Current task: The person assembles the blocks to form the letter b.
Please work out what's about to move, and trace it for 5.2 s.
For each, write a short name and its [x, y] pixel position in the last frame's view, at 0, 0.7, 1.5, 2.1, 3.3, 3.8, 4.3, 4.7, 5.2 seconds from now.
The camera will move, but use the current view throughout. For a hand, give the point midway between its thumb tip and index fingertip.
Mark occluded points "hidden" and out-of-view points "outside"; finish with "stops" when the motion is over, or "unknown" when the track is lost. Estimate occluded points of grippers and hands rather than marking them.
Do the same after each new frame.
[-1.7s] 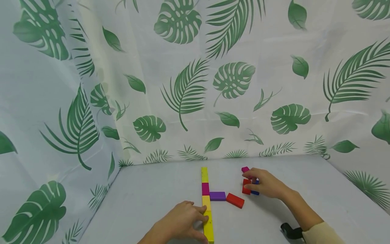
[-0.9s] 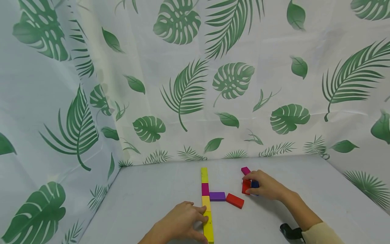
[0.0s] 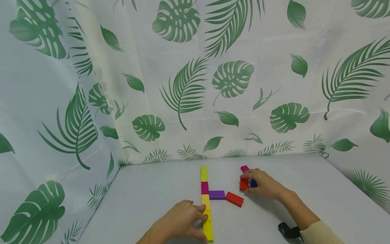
red block: [244, 184] [252, 201] [252, 209] [250, 211] [250, 214] [248, 215] stops
right hand: [248, 185] [256, 201] [258, 208] [258, 208] [257, 210] [256, 212] stops

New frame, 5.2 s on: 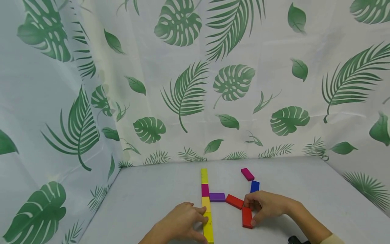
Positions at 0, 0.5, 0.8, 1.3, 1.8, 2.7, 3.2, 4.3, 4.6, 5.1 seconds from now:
blue block: [255, 186] [255, 186] [255, 186] [255, 186] [255, 186] [255, 186] [255, 186] [256, 194] [253, 191] [242, 200]
right hand: [254, 214] [254, 216] [254, 217] [253, 217] [251, 206] [251, 187] [254, 193] [259, 196] [256, 193] [245, 201]

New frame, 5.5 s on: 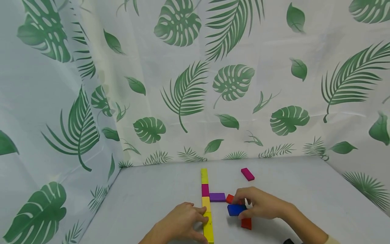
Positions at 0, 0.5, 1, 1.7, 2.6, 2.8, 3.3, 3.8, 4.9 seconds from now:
blue block: [236, 210] [231, 223] [230, 233] [234, 235] [238, 235] [238, 235] [239, 235] [239, 235] [242, 236]
right hand: [240, 210] [233, 222] [232, 231] [234, 235] [237, 234] [237, 234] [237, 234] [238, 234] [238, 196]

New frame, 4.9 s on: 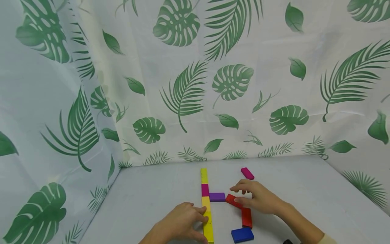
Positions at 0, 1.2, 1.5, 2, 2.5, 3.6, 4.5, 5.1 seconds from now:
magenta block: [247, 174] [247, 174] [246, 174] [246, 180] [246, 181] [227, 193] [222, 213] [220, 223]
right hand: [237, 195] [253, 177] [250, 173] [252, 179] [252, 181] [230, 191] [225, 212] [222, 222]

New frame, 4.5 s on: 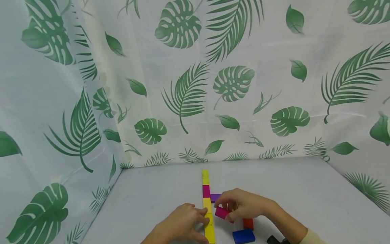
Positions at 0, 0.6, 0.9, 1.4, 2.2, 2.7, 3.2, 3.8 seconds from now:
magenta block: [223, 214] [221, 224] [221, 227] [222, 230] [223, 234] [223, 235] stops
right hand: [226, 213] [224, 223] [223, 227] [223, 229] [223, 231] [223, 232] [223, 233] [225, 223]

